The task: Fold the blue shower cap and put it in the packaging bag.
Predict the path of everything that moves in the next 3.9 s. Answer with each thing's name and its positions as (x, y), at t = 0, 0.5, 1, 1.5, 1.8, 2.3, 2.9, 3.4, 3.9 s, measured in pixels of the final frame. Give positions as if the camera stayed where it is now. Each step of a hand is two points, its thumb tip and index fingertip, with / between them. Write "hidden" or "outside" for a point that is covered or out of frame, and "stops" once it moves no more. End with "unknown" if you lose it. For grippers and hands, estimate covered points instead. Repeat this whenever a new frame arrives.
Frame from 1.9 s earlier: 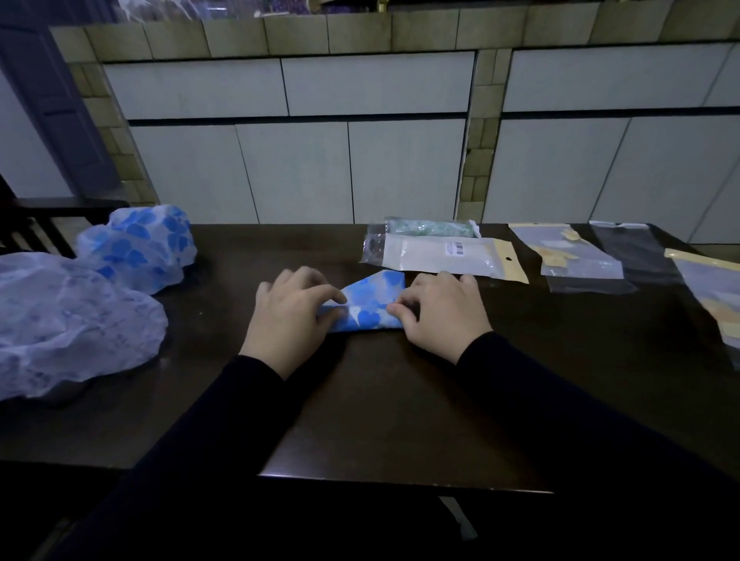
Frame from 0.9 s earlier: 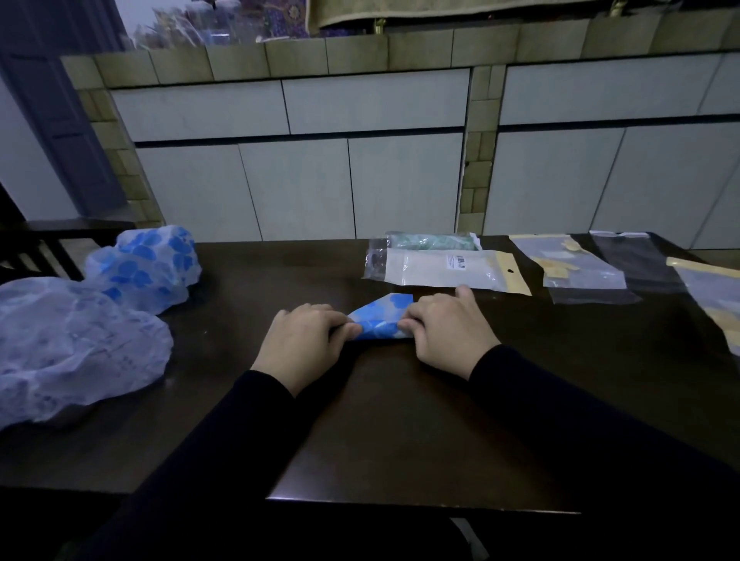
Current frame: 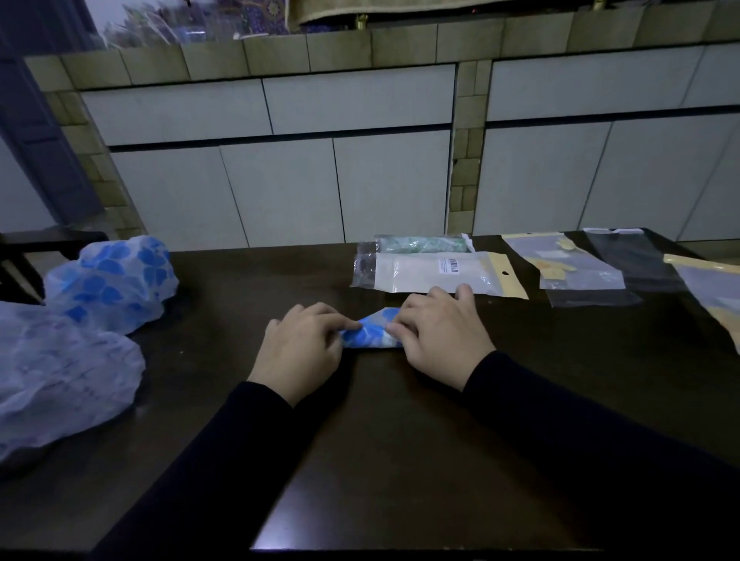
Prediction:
blue patterned shower cap: (373, 331) (378, 331) (378, 337) (380, 335) (379, 336) (453, 293) (476, 276) (483, 270) (518, 302)
small packaging bag with yellow header: (569, 267) (569, 267) (569, 267) (569, 267) (569, 267) (569, 267) (561, 240) (557, 220) (564, 254)
left hand: (340, 323)/(361, 319) (366, 322)/(363, 317) (361, 317)/(363, 316) (380, 343)/(365, 326) (374, 338)/(365, 331) (446, 301)/(436, 295) (472, 282)/(463, 276) (482, 277)/(473, 271) (516, 313)/(513, 307)
right hand: (384, 318)/(388, 322) (388, 317)/(390, 322) (390, 307)/(398, 314) (381, 337)/(382, 318) (387, 332)/(385, 318) (544, 276)/(547, 263) (556, 258)/(558, 261) (632, 245)/(627, 235) (579, 333)/(570, 338)

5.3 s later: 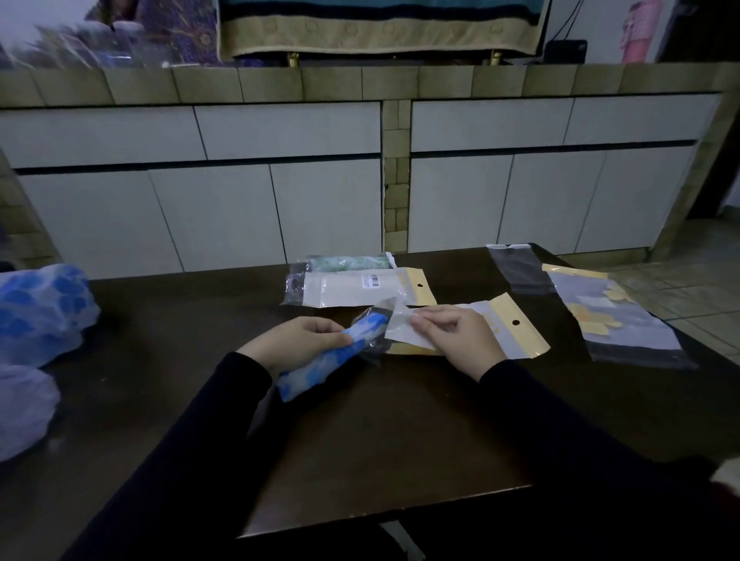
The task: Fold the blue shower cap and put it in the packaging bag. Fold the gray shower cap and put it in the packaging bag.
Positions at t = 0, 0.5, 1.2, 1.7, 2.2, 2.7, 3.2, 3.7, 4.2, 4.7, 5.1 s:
blue patterned shower cap: (333, 357) (350, 354) (351, 343) hidden hidden hidden hidden (448, 295) stops
small packaging bag with yellow header: (462, 329) (454, 332) (444, 338) (431, 338) (430, 333) (463, 293) (441, 276) stops
gray patterned shower cap: (23, 407) (23, 407) (23, 407) (23, 407) (23, 407) (23, 407) (23, 407) (23, 407) (23, 407) outside (114, 365)
left hand: (353, 338)/(353, 344) (378, 336)/(375, 329) (350, 330)/(338, 339) (362, 312)/(360, 318) (353, 333)/(340, 316) (352, 334)/(340, 318) (352, 335)/(339, 319) (250, 329)/(250, 331) outside outside (12, 312)/outside
right hand: (411, 315)/(407, 309) (397, 337)/(394, 318) (397, 334)/(391, 315) (389, 335)/(390, 321) (416, 324)/(422, 319) (456, 309)/(462, 296) (446, 294)/(435, 274) (302, 331)/(295, 325) (35, 402)/(40, 371) outside (77, 295)/(92, 295)

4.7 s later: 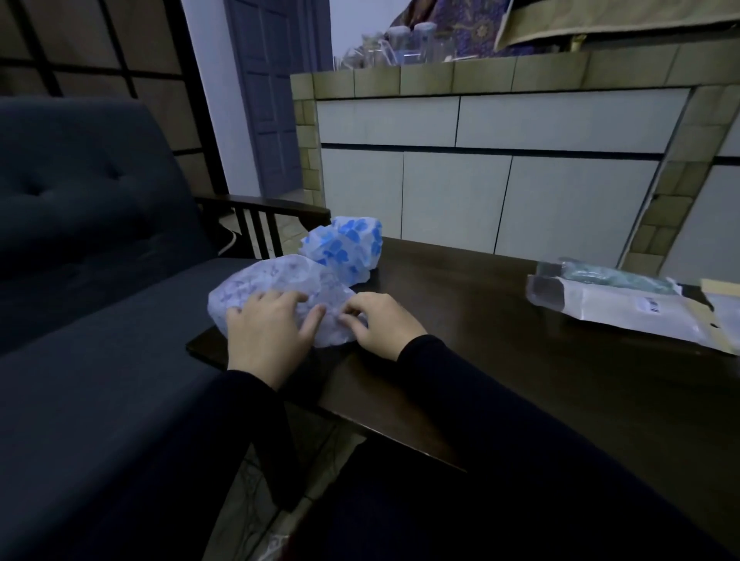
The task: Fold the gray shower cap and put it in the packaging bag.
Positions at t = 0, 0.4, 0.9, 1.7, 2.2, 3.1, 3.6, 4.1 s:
gray patterned shower cap: (281, 296) (402, 304) (502, 323) (543, 345) (583, 380) (533, 387) (542, 418) (529, 380)
left hand: (323, 302)/(303, 295) (396, 247)/(371, 265) (491, 252)/(472, 255) (507, 266)/(489, 285) (563, 246)/(560, 274) (576, 386)/(520, 327) (533, 324)/(500, 334) (492, 304)/(473, 282)
right hand: (340, 315)/(341, 322) (437, 245)/(436, 248) (580, 277)/(572, 271) (642, 286)/(637, 291) (599, 257)/(601, 257) (567, 374)/(584, 337) (578, 368)/(549, 334) (594, 336)/(599, 320)

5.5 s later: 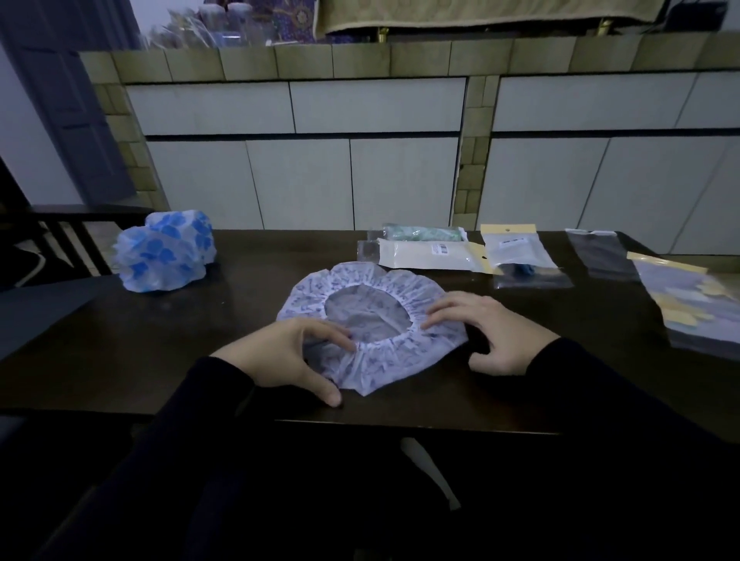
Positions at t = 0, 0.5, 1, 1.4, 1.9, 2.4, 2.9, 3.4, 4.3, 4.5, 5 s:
gray patterned shower cap: (370, 324) (363, 298) (358, 314) (355, 314) (354, 316) (341, 312) (338, 317) (326, 357) (334, 317) (329, 312) (325, 289)
left hand: (339, 405)/(359, 358) (302, 290)/(309, 303) (293, 295)/(280, 293) (353, 307)/(345, 282) (350, 317)/(332, 289) (331, 306)/(331, 285) (309, 316)/(311, 305) (317, 323)/(313, 322) (350, 368)/(346, 349) (351, 365)/(343, 347) (340, 336)/(329, 343)
right hand: (461, 358)/(421, 335) (409, 285)/(410, 300) (416, 300)/(417, 286) (364, 311)/(364, 288) (361, 323)/(375, 293) (338, 306)/(333, 279) (357, 304)/(350, 290) (343, 344)/(324, 315) (381, 360)/(361, 351) (385, 365)/(377, 360) (357, 345)/(361, 338)

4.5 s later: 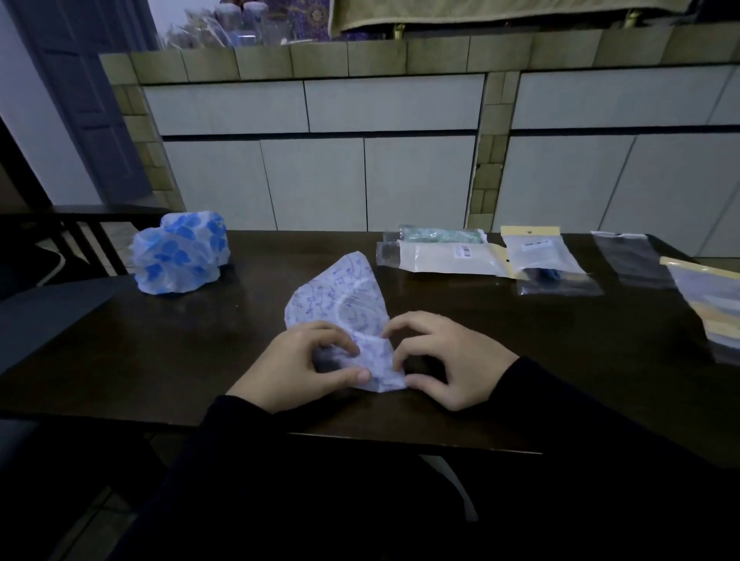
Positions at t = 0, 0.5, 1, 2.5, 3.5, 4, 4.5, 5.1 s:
gray patterned shower cap: (347, 319) (342, 295) (340, 297) (333, 297) (331, 296) stops
left hand: (370, 377)/(361, 356) (358, 345)/(345, 351) (350, 334)/(343, 344) (335, 321)/(333, 332) (338, 331)/(335, 328) (322, 313)/(320, 324) (320, 323)/(323, 323) (316, 329)/(314, 320)
right hand: (405, 376)/(396, 371) (375, 354)/(379, 346) (372, 317)/(387, 339) (364, 305)/(373, 316) (362, 322)/(364, 322) (364, 297)/(367, 308) (354, 311)/(356, 308) (355, 318)/(357, 317)

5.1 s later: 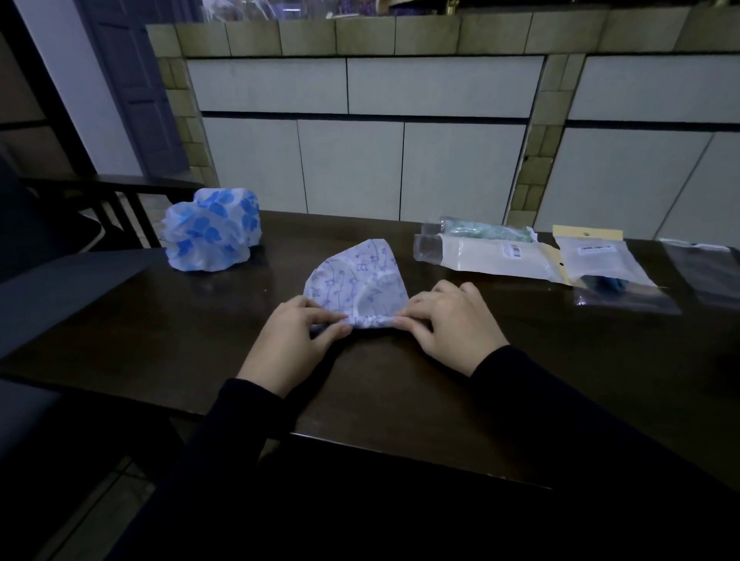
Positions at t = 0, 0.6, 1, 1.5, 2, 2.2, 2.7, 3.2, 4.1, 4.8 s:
gray patterned shower cap: (361, 288) (369, 290) (370, 288) (369, 284) (373, 285) (375, 284) (377, 283) (378, 289) (381, 291) (389, 293)
left hand: (348, 324)/(345, 313) (351, 306)/(333, 308) (352, 321)/(343, 312) (345, 308)/(341, 312) (346, 294)/(331, 306) (348, 299)/(351, 294) (364, 310)/(364, 293) (358, 296)/(359, 299) (356, 295)/(368, 287) (373, 291)/(370, 292)
right hand: (391, 315)/(391, 313) (405, 298)/(401, 292) (382, 321)/(395, 312) (396, 295)/(397, 307) (396, 282)/(403, 297) (391, 289)/(390, 287) (382, 305)/(381, 292) (392, 300)/(394, 310) (380, 296)/(391, 294) (407, 290)/(406, 296)

